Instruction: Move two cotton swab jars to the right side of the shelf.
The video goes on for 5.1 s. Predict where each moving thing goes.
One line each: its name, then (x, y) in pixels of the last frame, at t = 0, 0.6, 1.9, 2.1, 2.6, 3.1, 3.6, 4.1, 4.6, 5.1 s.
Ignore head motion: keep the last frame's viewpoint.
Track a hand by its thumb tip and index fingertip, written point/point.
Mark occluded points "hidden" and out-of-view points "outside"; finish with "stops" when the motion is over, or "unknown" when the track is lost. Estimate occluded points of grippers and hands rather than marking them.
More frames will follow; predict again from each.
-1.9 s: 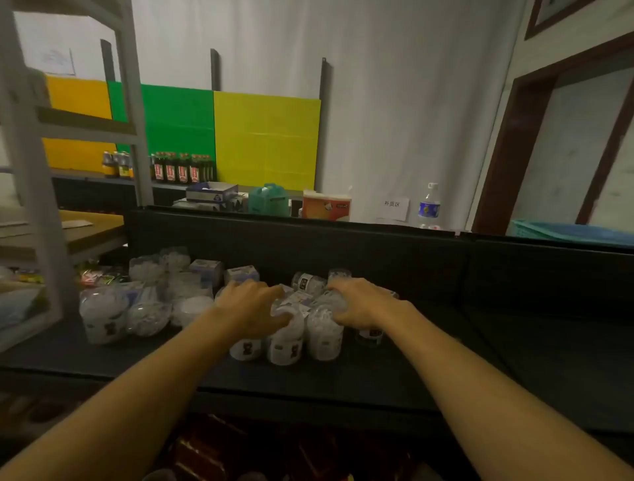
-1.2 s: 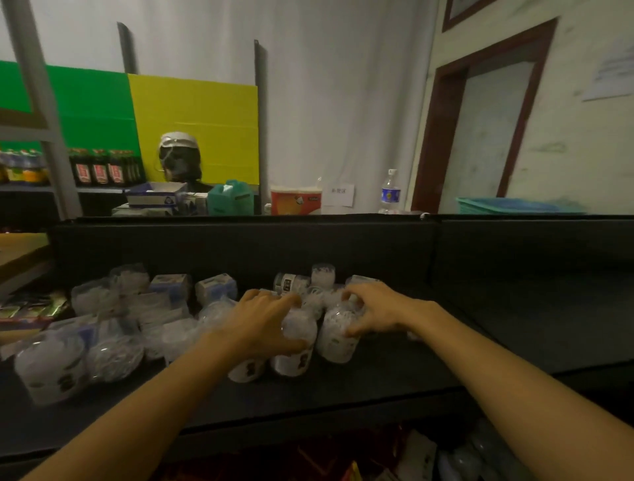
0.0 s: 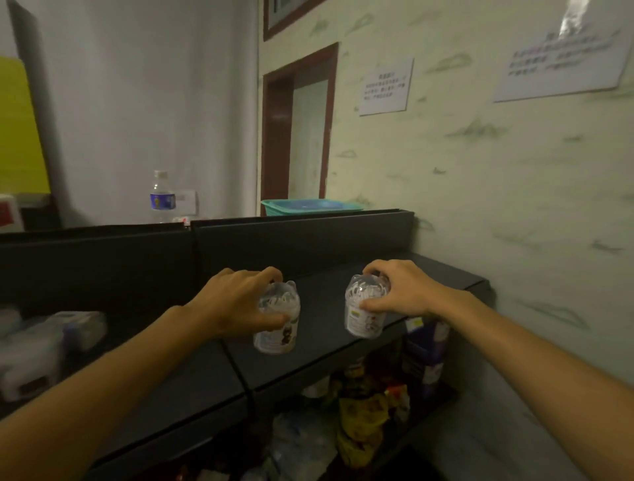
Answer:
clear bear-shaped cotton swab jar: (277, 317) (361, 286) (403, 253) (402, 249) (397, 248) stops
clear bear-shaped cotton swab jar: (366, 306) (432, 280) (428, 245) (421, 244) (412, 242) stops
left hand: (293, 312)/(289, 273) (374, 280)/(372, 253) (411, 247)/(402, 235) (410, 245)/(402, 234) (403, 245)/(395, 229) (384, 239)/(375, 222) (322, 264)/(304, 244) (223, 338)/(192, 315) outside outside
right hand: (361, 303)/(362, 274) (428, 281)/(424, 255) (425, 245)/(419, 234) (419, 244)/(411, 233) (409, 243)/(401, 232) (394, 227)/(384, 215) (339, 240)/(322, 220) (251, 279)/(224, 256) (96, 304)/(61, 281) outside

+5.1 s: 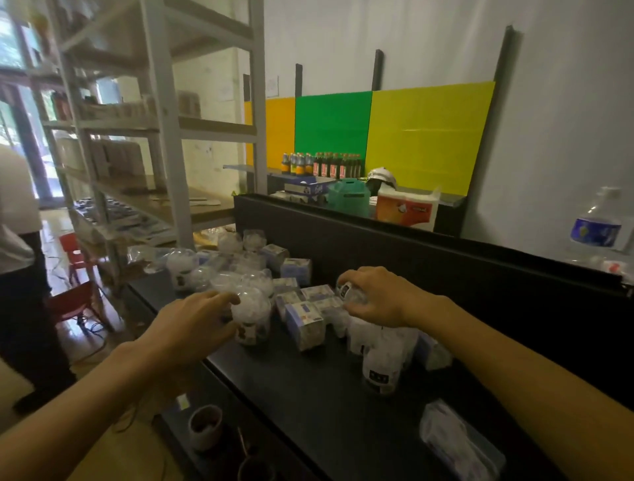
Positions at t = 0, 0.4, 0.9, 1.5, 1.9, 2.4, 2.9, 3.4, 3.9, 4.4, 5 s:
clear bear-shaped cotton swab jar: (252, 317) (246, 314) (255, 315) (248, 325) (278, 338) outside hidden hidden hidden hidden hidden
clear cotton swab jar with black label: (382, 365) (382, 365) (379, 358) (347, 368) (370, 390) outside hidden hidden hidden hidden hidden
left hand: (244, 319)/(248, 288) (243, 307)/(254, 272) (255, 313)/(278, 283) (243, 325)/(272, 291) (269, 343)/(309, 298) outside/(625, 450) unknown
right hand: (340, 304)/(333, 278) (303, 300)/(302, 276) (363, 334)/(380, 311) (326, 357)/(353, 333) (348, 371)/(384, 351) outside unknown

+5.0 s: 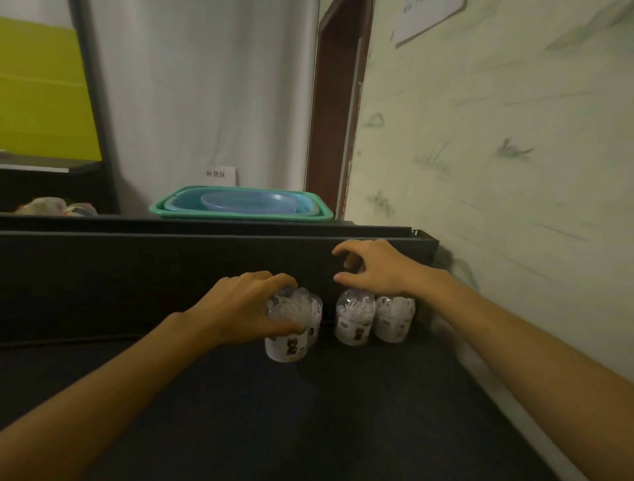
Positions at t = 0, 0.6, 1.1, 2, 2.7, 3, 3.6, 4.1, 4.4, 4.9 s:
clear bear-shaped cotton swab jar: (288, 325) (363, 354) (375, 352) hidden hidden hidden hidden hidden hidden (342, 352)
left hand: (302, 321)/(302, 274) (383, 350)/(372, 303) (375, 344)/(363, 294) outside unknown
right hand: (333, 276)/(329, 248) (388, 288)/(378, 261) (371, 276)/(359, 248) outside outside outside outside outside outside outside

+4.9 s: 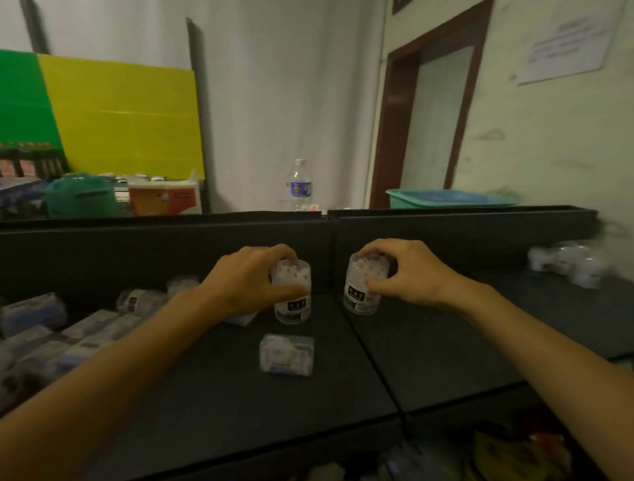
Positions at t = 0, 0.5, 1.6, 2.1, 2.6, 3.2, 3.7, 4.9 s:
clear cotton swab jar with black label: (292, 292) (466, 306) (545, 280) (523, 267) (519, 262) stops
clear cotton swab jar with black label: (364, 284) (547, 305) (633, 288) (579, 277) (563, 272) stops
left hand: (304, 287)/(301, 253) (492, 303)/(478, 268) (570, 274)/(558, 254) (545, 259)/(532, 244) (541, 256)/(528, 237) (559, 264)/(536, 245) (543, 276)/(514, 249) (255, 386)/(216, 354)
right hand: (365, 283)/(355, 252) (557, 311)/(535, 277) outside/(626, 270) (586, 273)/(569, 259) (575, 266)/(556, 254) (573, 258)/(550, 235) (547, 265)/(524, 234) (302, 305)/(276, 277)

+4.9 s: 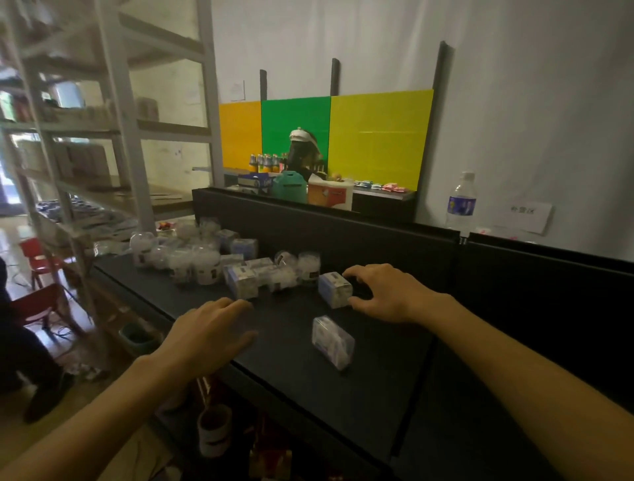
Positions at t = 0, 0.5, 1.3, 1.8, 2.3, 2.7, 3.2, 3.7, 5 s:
clear cotton swab jar with black label: (281, 278) (281, 278) (279, 274) (288, 281) (311, 268) (403, 306) outside outside outside
clear cotton swab jar with black label: (308, 268) (308, 268) (311, 255) (319, 247) (342, 286) (460, 363) hidden hidden hidden
left hand: (264, 328)/(260, 296) (268, 268)/(266, 249) (276, 263)/(285, 248) (297, 282)/(311, 261) (312, 266)/(330, 245) (406, 308)/(427, 274) outside outside outside
right hand: (345, 300)/(340, 268) (319, 258)/(317, 240) (307, 252)/(313, 237) (317, 243)/(328, 229) (342, 282)/(357, 262) (454, 354)/(492, 323) unknown

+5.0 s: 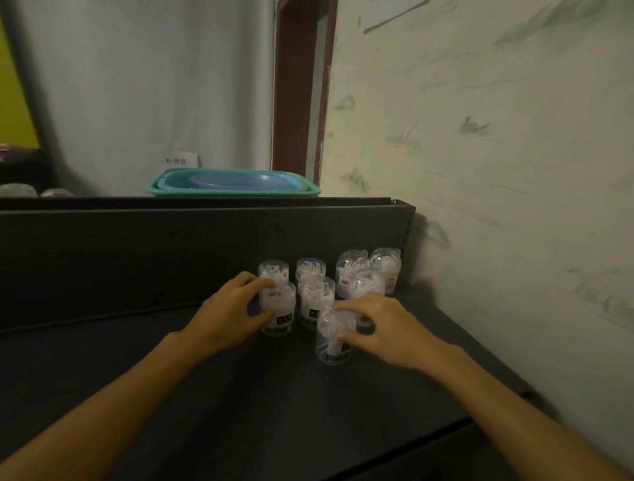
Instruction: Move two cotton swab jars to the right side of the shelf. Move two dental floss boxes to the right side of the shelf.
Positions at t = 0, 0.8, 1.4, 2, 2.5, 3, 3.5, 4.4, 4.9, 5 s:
left hand: (274, 311)/(276, 279) (218, 327)/(211, 285) outside unknown
right hand: (333, 334)/(330, 303) (293, 298)/(283, 259) outside unknown

